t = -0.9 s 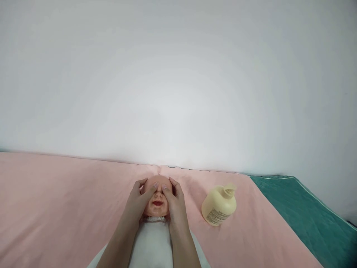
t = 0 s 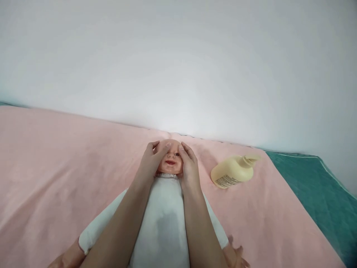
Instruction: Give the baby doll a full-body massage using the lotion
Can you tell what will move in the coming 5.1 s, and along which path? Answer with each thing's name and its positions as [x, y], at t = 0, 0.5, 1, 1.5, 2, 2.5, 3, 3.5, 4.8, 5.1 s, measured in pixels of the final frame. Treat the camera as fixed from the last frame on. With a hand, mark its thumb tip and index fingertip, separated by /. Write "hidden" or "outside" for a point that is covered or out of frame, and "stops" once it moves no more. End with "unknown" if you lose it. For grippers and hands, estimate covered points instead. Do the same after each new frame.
baby doll in white outfit: [162, 232] [161, 235] [162, 233] [161, 232] [161, 229] [162, 228] [164, 221] [166, 225] [161, 224] [160, 228]
left hand: [167, 143]/[162, 142] [164, 144]/[161, 141] [164, 139]/[163, 142] [165, 144]/[161, 142] [162, 142]/[162, 142] [168, 146]/[161, 142] [161, 145]/[162, 142] [158, 155]/[145, 144] [161, 159]/[154, 144] [165, 162]/[155, 143]

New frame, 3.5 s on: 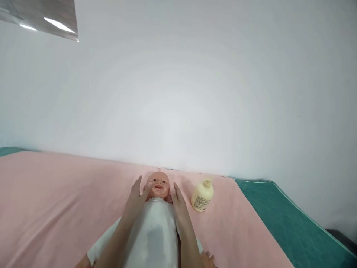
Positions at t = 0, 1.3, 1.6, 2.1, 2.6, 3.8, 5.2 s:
left hand: [149, 183]/[140, 176] [151, 187]/[146, 177] [154, 188]/[147, 176] [154, 191]/[146, 177] [148, 184]/[146, 177] [146, 181]/[148, 178] [152, 185]/[148, 177]
right hand: [172, 189]/[172, 181] [164, 190]/[170, 178] [163, 190]/[169, 178] [160, 191]/[168, 177] [168, 185]/[169, 178] [165, 186]/[168, 178] [160, 190]/[169, 178]

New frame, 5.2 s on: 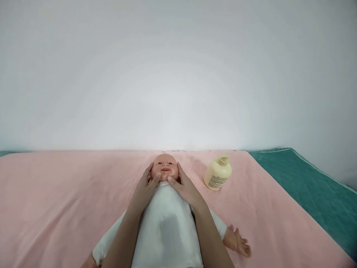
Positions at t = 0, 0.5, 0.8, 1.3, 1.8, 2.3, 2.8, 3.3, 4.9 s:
left hand: [159, 171]/[153, 162] [158, 171]/[153, 161] [152, 168]/[153, 162] [164, 174]/[154, 162] [154, 169]/[153, 162] [165, 175]/[153, 162] [156, 171]/[150, 161] [154, 168]/[147, 156] unknown
right hand: [169, 175]/[178, 160] [171, 173]/[177, 160] [176, 168]/[178, 160] [168, 175]/[177, 160] [176, 169]/[178, 161] [168, 175]/[179, 161] [176, 169]/[179, 161] [187, 169]/[192, 154] [224, 175]/[228, 154]

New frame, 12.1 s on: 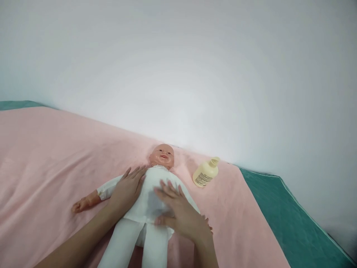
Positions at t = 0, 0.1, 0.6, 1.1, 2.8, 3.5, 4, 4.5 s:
baby doll in white outfit: [153, 200] [152, 200] [152, 200] [148, 198] [150, 205] [148, 207] stops
left hand: [142, 178]/[149, 168] [138, 179]/[148, 170] [136, 180]/[147, 169] [138, 178]/[147, 169] [85, 187]/[89, 186] [93, 187]/[90, 180] [142, 214]/[151, 205] [143, 214]/[151, 200]
right hand: [152, 220]/[154, 189] [138, 235]/[132, 213] [150, 192]/[162, 171] [156, 189]/[165, 171] [203, 227]/[213, 217] [209, 218]/[210, 211] [164, 219]/[163, 202] [163, 221]/[155, 207]

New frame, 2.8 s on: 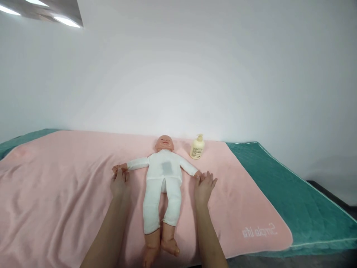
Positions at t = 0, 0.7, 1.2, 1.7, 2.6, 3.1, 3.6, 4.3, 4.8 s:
left hand: [121, 169]/[123, 168] [128, 164]/[124, 163] [161, 173]/[165, 168] [161, 173]/[164, 165] [120, 168]/[120, 167] [147, 167]/[145, 161] [159, 173]/[164, 169] [130, 163]/[129, 160] [121, 165]/[124, 165]
right hand: [199, 175]/[206, 171] [201, 168]/[204, 168] [174, 171]/[171, 163] [174, 173]/[168, 166] [204, 166]/[203, 165] [191, 166]/[196, 161] [174, 172]/[169, 167] [195, 164]/[200, 160] [201, 166]/[203, 164]

